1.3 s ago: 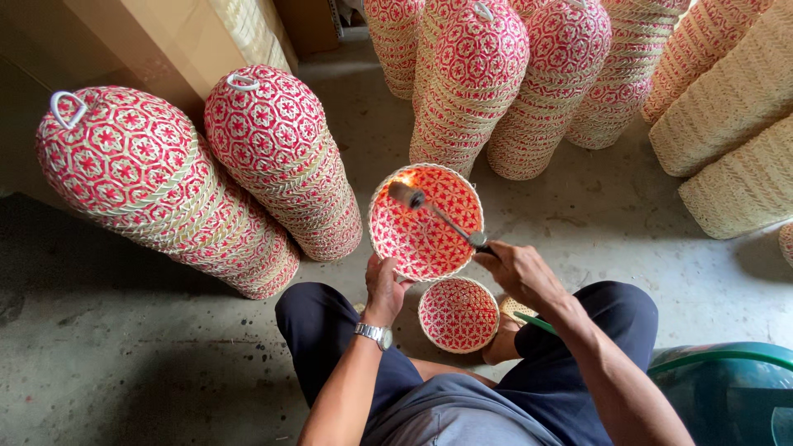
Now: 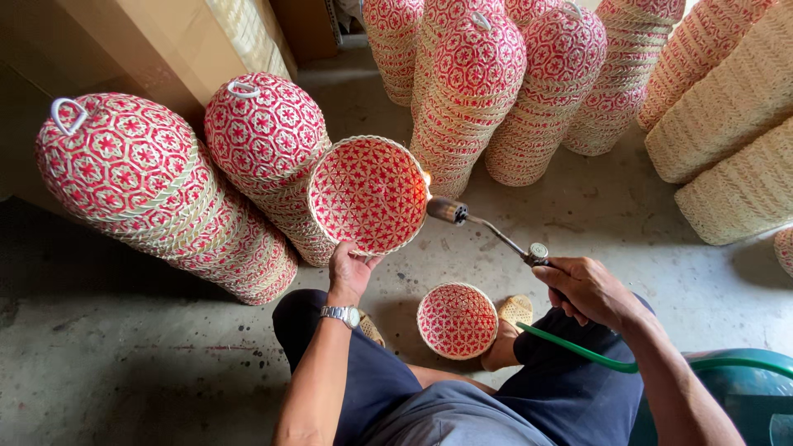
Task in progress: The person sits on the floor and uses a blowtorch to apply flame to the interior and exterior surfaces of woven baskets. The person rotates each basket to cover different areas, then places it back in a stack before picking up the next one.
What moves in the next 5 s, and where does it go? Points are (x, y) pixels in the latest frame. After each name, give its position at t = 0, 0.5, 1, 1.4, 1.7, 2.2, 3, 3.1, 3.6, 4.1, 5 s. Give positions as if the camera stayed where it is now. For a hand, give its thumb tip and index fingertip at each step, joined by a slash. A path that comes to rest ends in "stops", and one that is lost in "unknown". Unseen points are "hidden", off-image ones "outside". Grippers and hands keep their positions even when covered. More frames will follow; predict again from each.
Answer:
red and white woven basket: (368, 196) (370, 208) (366, 186) (387, 193) (393, 189) (411, 198) (464, 251) (464, 250) (435, 237) (371, 208) (356, 170)
blowtorch with green hose: (498, 233) (509, 214) (500, 237) (500, 228) (482, 241) (489, 222) (526, 188) (521, 181) (507, 143) (513, 208) (529, 229)
left hand: (354, 242)/(359, 229) (345, 249)/(352, 243) (360, 237)/(362, 225) (380, 247)/(363, 225) (386, 244)/(364, 223) (395, 250)/(385, 227) (417, 273)/(412, 281) (418, 278)/(376, 254) (437, 237)/(427, 251) (323, 190)/(329, 206) (280, 185)/(300, 167)
right hand: (537, 265)/(550, 294) (547, 249)/(558, 278) (543, 271)/(554, 299) (532, 263)/(547, 286) (509, 274)/(524, 292) (509, 258)/(521, 276) (517, 249)/(529, 258) (514, 243)/(527, 252) (505, 235)/(518, 245) (562, 253)/(583, 274) (573, 272)/(587, 297)

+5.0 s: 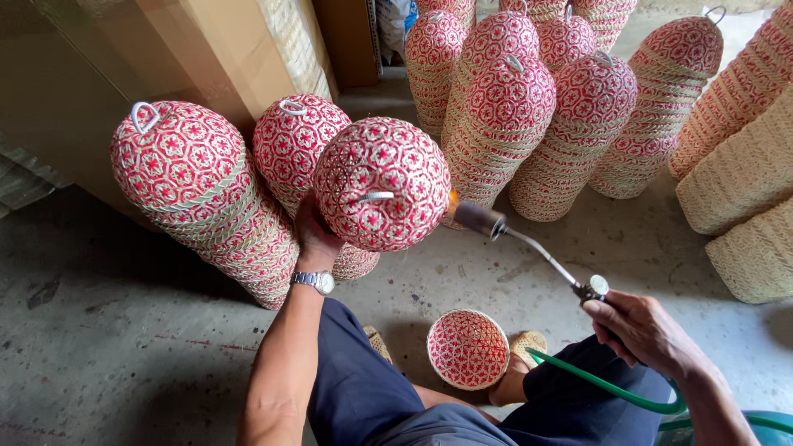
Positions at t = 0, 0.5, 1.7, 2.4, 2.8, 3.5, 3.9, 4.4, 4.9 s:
red and white woven basket: (382, 183) (389, 212) (414, 206) (405, 189) (398, 189) (397, 215) (380, 181) (390, 184) (397, 178)
blowtorch with green hose: (545, 255) (548, 230) (508, 251) (532, 238) (541, 227) (540, 221) (525, 262) (514, 254) (538, 254)
left hand: (311, 190)/(331, 176) (337, 180)/(344, 187) (378, 213)/(388, 210) (355, 211)/(363, 199) (340, 202)/(349, 199) (329, 210)/(338, 196) (332, 210)/(338, 192) (342, 213)/(347, 197) (335, 198)/(345, 182)
right hand: (586, 302)/(600, 329) (589, 278)/(605, 310) (549, 292)/(576, 318) (564, 284)/(582, 313) (577, 279)/(597, 309) (588, 262)/(603, 291) (571, 302)/(590, 329) (562, 306)/(572, 333) (576, 295)/(588, 321)

